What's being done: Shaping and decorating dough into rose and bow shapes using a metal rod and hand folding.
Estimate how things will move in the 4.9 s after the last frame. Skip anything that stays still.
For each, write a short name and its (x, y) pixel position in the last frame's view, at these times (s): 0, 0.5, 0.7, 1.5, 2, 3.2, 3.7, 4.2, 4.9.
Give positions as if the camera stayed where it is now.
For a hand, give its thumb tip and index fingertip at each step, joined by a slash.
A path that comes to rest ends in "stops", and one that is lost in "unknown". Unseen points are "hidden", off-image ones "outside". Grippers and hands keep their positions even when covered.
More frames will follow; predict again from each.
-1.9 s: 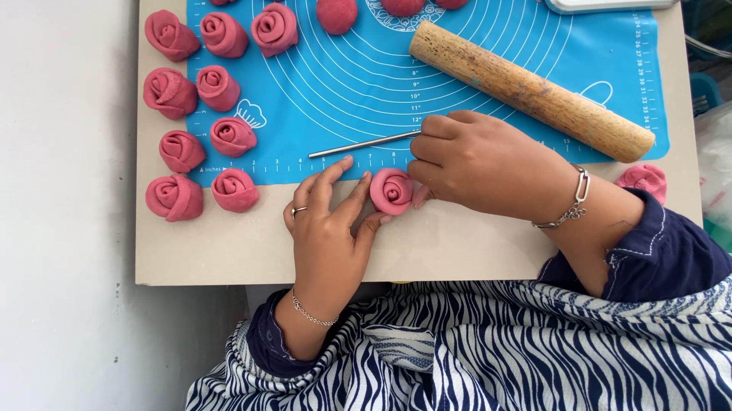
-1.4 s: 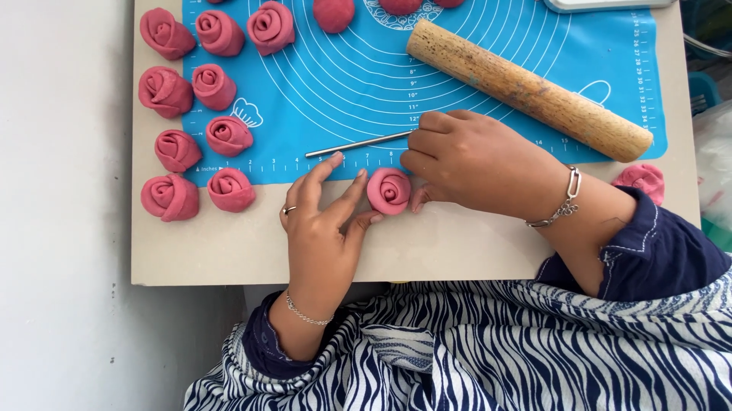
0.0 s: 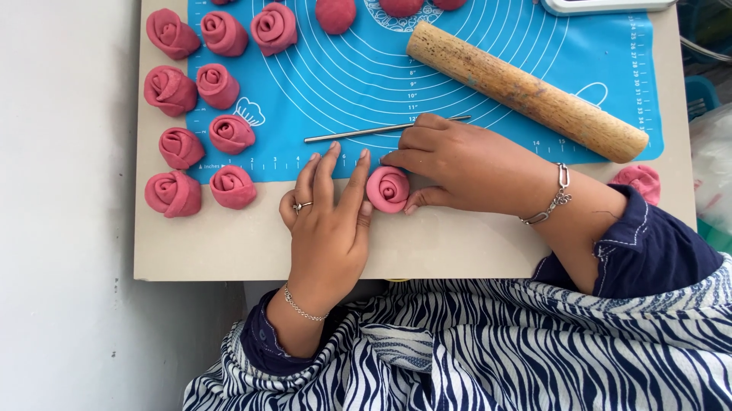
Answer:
pink dough rose: (388, 190) (390, 194) (387, 192) (339, 158) (262, 78) (277, 79) stops
pink dough ball: (335, 14) (335, 14) (335, 14) (335, 14) (335, 14) (335, 14) (335, 14) (335, 14) (335, 29)
left hand: (363, 202)/(368, 155) (383, 210)/(377, 169) (386, 218)/(373, 171) (318, 196)/(290, 136) (297, 170)/(218, 106) (308, 232)/(319, 214) (306, 228)/(314, 209) (358, 221)/(329, 170) (359, 220)/(334, 173)
right hand: (404, 205)/(386, 166) (405, 210)/(385, 169) (401, 215)/(388, 172) (352, 183)/(341, 133) (280, 104)/(264, 52) (297, 102)/(290, 61) (299, 109)/(300, 67) (354, 15)/outside (330, 48)/(324, 13)

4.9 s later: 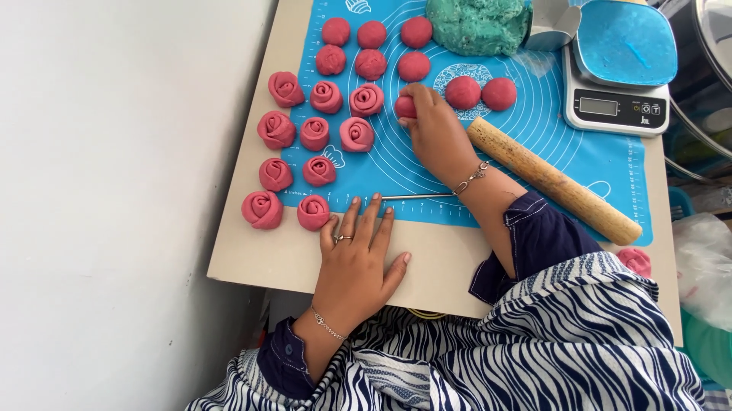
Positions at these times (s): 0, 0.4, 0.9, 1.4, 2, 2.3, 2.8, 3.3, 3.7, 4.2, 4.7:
pink dough ball: (408, 106) (511, 122) (526, 195) (525, 193) (495, 201) (490, 207) (484, 237) (481, 224) (476, 219) (475, 210) (476, 203)
thin metal rod: (435, 196) (435, 196) (435, 196) (435, 196) (435, 196) (435, 196) (448, 200) (455, 185) (487, 174) (476, 171) (476, 167)
left hand: (408, 254)/(391, 213) (402, 254)/(390, 215) (430, 251)/(432, 220) (497, 186)/(494, 161) (488, 198)/(492, 179) (481, 190)/(489, 189) (505, 244)/(492, 242) (497, 238)/(491, 213) (494, 224)/(495, 216) (488, 200)/(487, 196) (474, 191)/(483, 183)
right hand: (400, 118)/(401, 93) (476, 137)/(486, 86) (485, 203)/(483, 179) (496, 205)/(488, 176) (482, 232)/(477, 178) (496, 189)/(493, 176) (476, 210)/(478, 203) (498, 191)/(501, 185) (533, 189)/(535, 195) (499, 171)/(490, 170) (465, 221)/(490, 184)

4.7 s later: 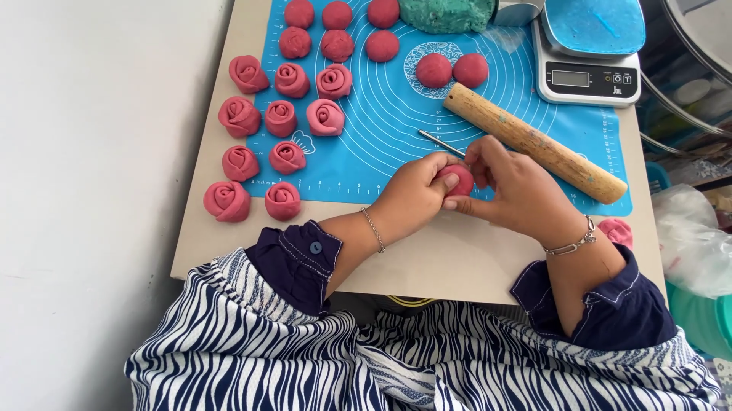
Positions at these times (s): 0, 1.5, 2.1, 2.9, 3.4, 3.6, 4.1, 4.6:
left hand: (454, 172)/(463, 165) (464, 184)/(469, 177) (468, 178)/(461, 171) (455, 176)/(456, 147) (455, 176)/(466, 155) (454, 181)/(464, 157) (478, 193)/(463, 156) (462, 199)/(460, 163)
right hand: (446, 204)/(469, 164) (446, 220)/(465, 196) (443, 220)/(462, 197) (453, 190)/(462, 186) (453, 182)/(462, 187) (455, 187)/(464, 193) (461, 170)/(465, 184) (455, 189)/(461, 189)

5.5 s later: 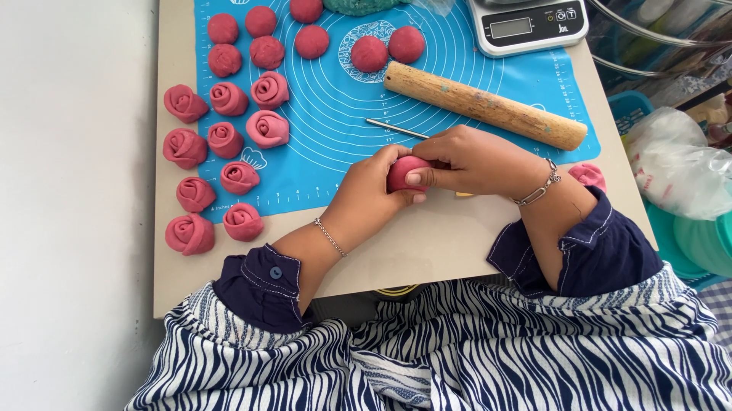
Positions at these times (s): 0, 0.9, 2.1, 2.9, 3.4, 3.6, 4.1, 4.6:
left hand: (427, 195)/(416, 157) (425, 187)/(404, 169) (417, 193)/(402, 148) (427, 197)/(407, 174) (419, 201)/(415, 179) (434, 202)/(411, 174) (410, 158)/(410, 169) (402, 151)/(407, 161)
right hand: (409, 178)/(414, 173) (408, 163)/(408, 171) (400, 152)/(400, 138) (405, 172)/(407, 157) (406, 176)/(403, 154) (409, 165)/(407, 155) (411, 159)/(399, 150) (410, 182)/(401, 145)

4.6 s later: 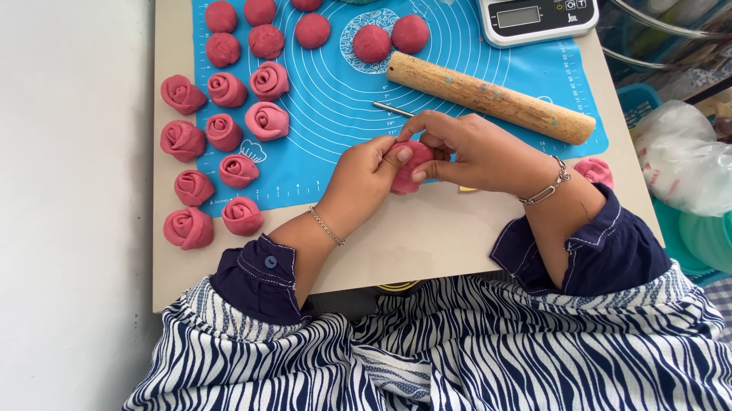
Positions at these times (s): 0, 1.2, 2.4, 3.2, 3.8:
pink dough ball: (409, 166) (408, 158) (407, 196) (415, 201) (425, 201)
left hand: (404, 144)/(410, 154) (420, 175)/(412, 156) (413, 156)/(407, 152) (416, 178)/(421, 176) (439, 251)/(422, 183)
right hand: (413, 176)/(404, 138) (407, 156)/(403, 139) (422, 138)/(425, 145) (430, 138)/(432, 132) (636, 203)/(634, 178)

